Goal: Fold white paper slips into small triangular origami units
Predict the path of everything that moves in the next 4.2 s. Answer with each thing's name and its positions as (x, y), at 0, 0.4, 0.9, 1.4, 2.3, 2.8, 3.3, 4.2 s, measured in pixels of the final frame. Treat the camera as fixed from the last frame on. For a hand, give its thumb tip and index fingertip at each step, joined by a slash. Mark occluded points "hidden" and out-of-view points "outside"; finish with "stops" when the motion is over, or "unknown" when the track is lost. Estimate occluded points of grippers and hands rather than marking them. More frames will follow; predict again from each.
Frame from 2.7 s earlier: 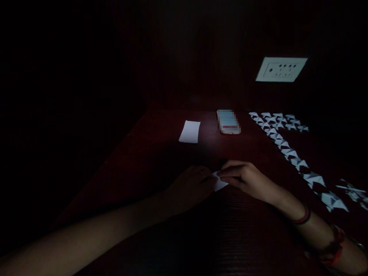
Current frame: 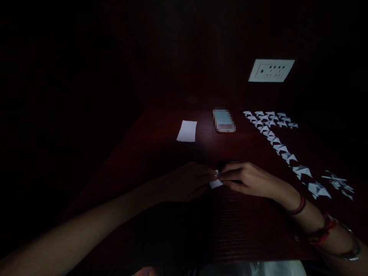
small folded white paper piece: (216, 180) (214, 180) (214, 181) (215, 178) (222, 172) (221, 176) stops
left hand: (206, 189)/(218, 180) (204, 188)/(217, 180) (208, 189)/(218, 180) (203, 191)/(216, 180) (213, 184)/(222, 174) (216, 195)/(221, 178) (217, 198)/(221, 183) (215, 190)/(220, 179)
right hand: (227, 184)/(220, 185) (231, 186)/(221, 188) (227, 183)/(215, 179) (227, 177)/(213, 174) (238, 176)/(231, 175) (227, 176)/(227, 172) (226, 175)/(226, 171) (230, 180)/(224, 182)

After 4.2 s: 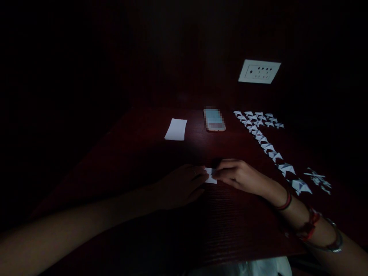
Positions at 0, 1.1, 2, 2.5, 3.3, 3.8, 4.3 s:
left hand: (204, 191)/(209, 179) (202, 190)/(211, 179) (203, 189)/(210, 180) (202, 189)/(212, 180) (202, 188)/(212, 178) (198, 186)/(211, 176) (201, 191)/(213, 182)
right hand: (219, 179)/(213, 182) (224, 178)/(212, 179) (218, 184)/(216, 183) (220, 186)/(216, 185) (224, 184)/(221, 183) (219, 178)/(213, 174) (220, 183)/(214, 175)

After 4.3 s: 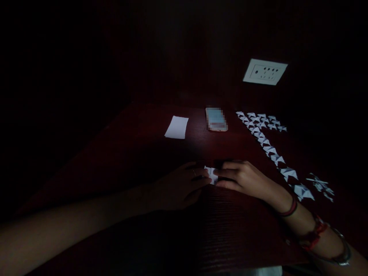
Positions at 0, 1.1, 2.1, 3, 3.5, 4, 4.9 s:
left hand: (200, 193)/(214, 184) (200, 191)/(213, 182) (201, 192)/(216, 179) (203, 190)/(216, 179) (203, 188)/(215, 179) (202, 187)/(214, 178) (203, 193)/(210, 175)
right hand: (221, 185)/(215, 177) (220, 182)/(216, 182) (220, 171)/(220, 174) (225, 183)/(215, 181) (225, 183)/(215, 179) (227, 182)/(215, 178) (216, 178)/(214, 175)

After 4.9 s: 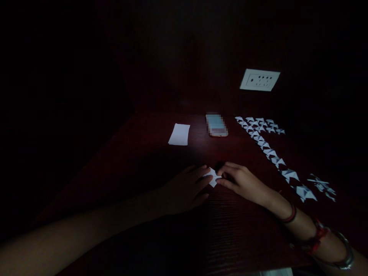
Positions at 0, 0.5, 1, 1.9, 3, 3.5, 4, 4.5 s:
small folded white paper piece: (212, 178) (214, 181) (214, 180) (213, 181) (213, 182) (214, 182) (214, 183) (214, 185)
right hand: (220, 182)/(218, 179) (221, 181)/(220, 178) (222, 180)/(223, 179) (224, 184)/(221, 186) (225, 189)/(215, 187) (231, 190)/(223, 193) (228, 190)/(221, 187) (226, 191)/(219, 186)

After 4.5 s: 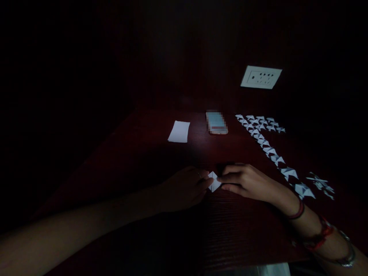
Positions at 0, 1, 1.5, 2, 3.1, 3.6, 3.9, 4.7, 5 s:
right hand: (225, 188)/(218, 183) (227, 187)/(222, 185) (221, 192)/(215, 182) (221, 185)/(218, 185) (225, 178)/(217, 179) (227, 185)/(216, 183) (230, 186)/(222, 187) (225, 179)/(215, 174) (228, 180)/(218, 179)

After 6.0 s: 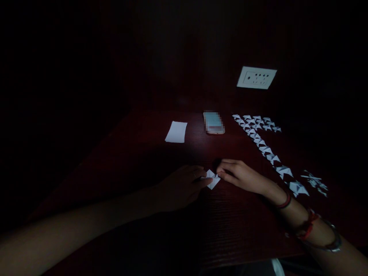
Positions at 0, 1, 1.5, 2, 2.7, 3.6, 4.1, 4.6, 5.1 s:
left hand: (199, 192)/(214, 182) (200, 191)/(216, 179) (200, 189)/(215, 180) (197, 185)/(214, 179) (192, 181)/(210, 180) (193, 183)/(211, 182) (196, 183)/(210, 183) (197, 184)/(212, 183) (194, 183)/(210, 184)
right hand: (220, 174)/(220, 178) (219, 172)/(219, 175) (216, 172)/(215, 174) (219, 173)/(213, 175) (221, 184)/(210, 180) (216, 178)/(216, 179) (217, 182)/(215, 184) (217, 183)/(215, 183) (218, 181)/(217, 183)

